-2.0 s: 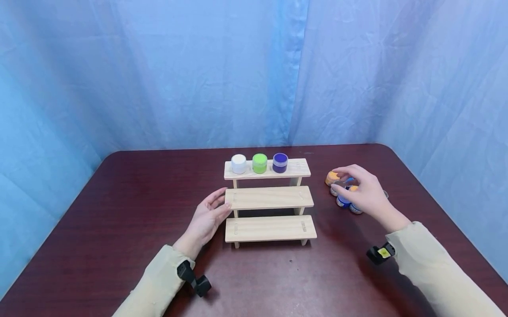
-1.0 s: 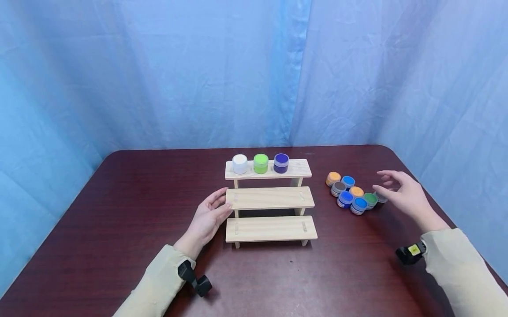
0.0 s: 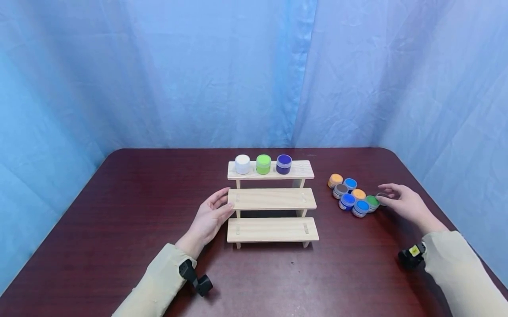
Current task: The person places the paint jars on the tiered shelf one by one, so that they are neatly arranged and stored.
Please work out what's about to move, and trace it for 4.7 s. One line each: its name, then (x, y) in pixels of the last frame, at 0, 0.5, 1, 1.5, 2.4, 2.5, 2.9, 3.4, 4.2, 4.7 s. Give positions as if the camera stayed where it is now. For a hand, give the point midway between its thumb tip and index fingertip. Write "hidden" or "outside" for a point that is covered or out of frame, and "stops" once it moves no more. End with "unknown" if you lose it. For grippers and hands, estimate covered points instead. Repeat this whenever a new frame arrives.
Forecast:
dark brown paint jar: (383, 200) (383, 200) (383, 199) (384, 198) (390, 194) (391, 193) (388, 187) (370, 180) (334, 167) (317, 162)
right hand: (378, 192) (378, 193) (380, 195) (380, 198) (388, 193) (390, 192) (390, 184) (371, 178) (334, 165) (320, 159)

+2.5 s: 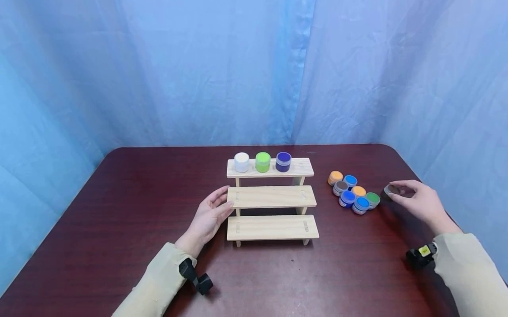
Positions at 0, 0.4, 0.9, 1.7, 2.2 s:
dark brown paint jar: (391, 190) (389, 184) (371, 177) (333, 164) (317, 159)
right hand: (390, 189) (390, 181) (371, 176) (334, 163) (319, 156)

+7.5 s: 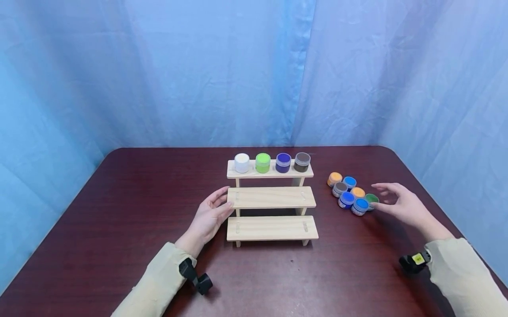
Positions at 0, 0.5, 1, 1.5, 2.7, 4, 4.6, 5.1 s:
dark green paint jar: (371, 202) (371, 202) (371, 202) (372, 201) (373, 202) (379, 190) (364, 193) (334, 193)
right hand: (373, 194) (371, 196) (369, 197) (369, 198) (369, 200) (379, 187) (363, 190) (336, 191)

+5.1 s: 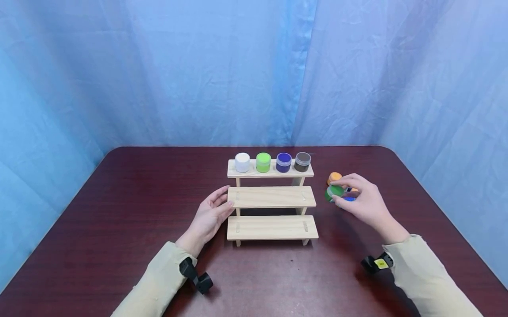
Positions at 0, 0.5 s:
dark green paint jar: (334, 193) (311, 192)
right hand: (336, 190) (312, 189)

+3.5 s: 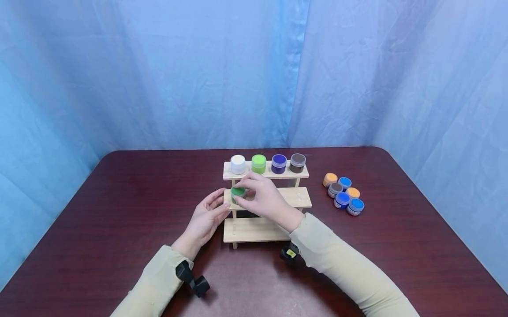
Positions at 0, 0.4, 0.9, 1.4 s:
right hand: (239, 193) (238, 193) (241, 189) (254, 192)

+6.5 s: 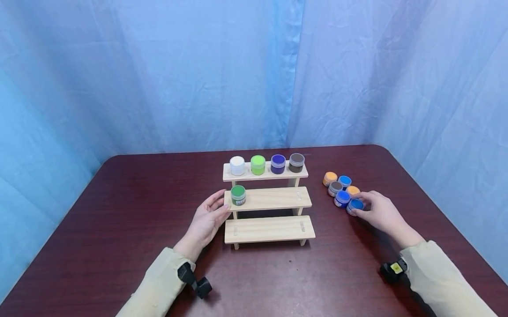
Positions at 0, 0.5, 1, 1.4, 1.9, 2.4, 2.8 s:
medium blue paint jar: (356, 207) (357, 208) (357, 201) (350, 197) (332, 195) (314, 193) (303, 191)
right hand: (354, 204) (356, 205) (356, 198) (350, 196) (333, 194) (316, 193) (305, 190)

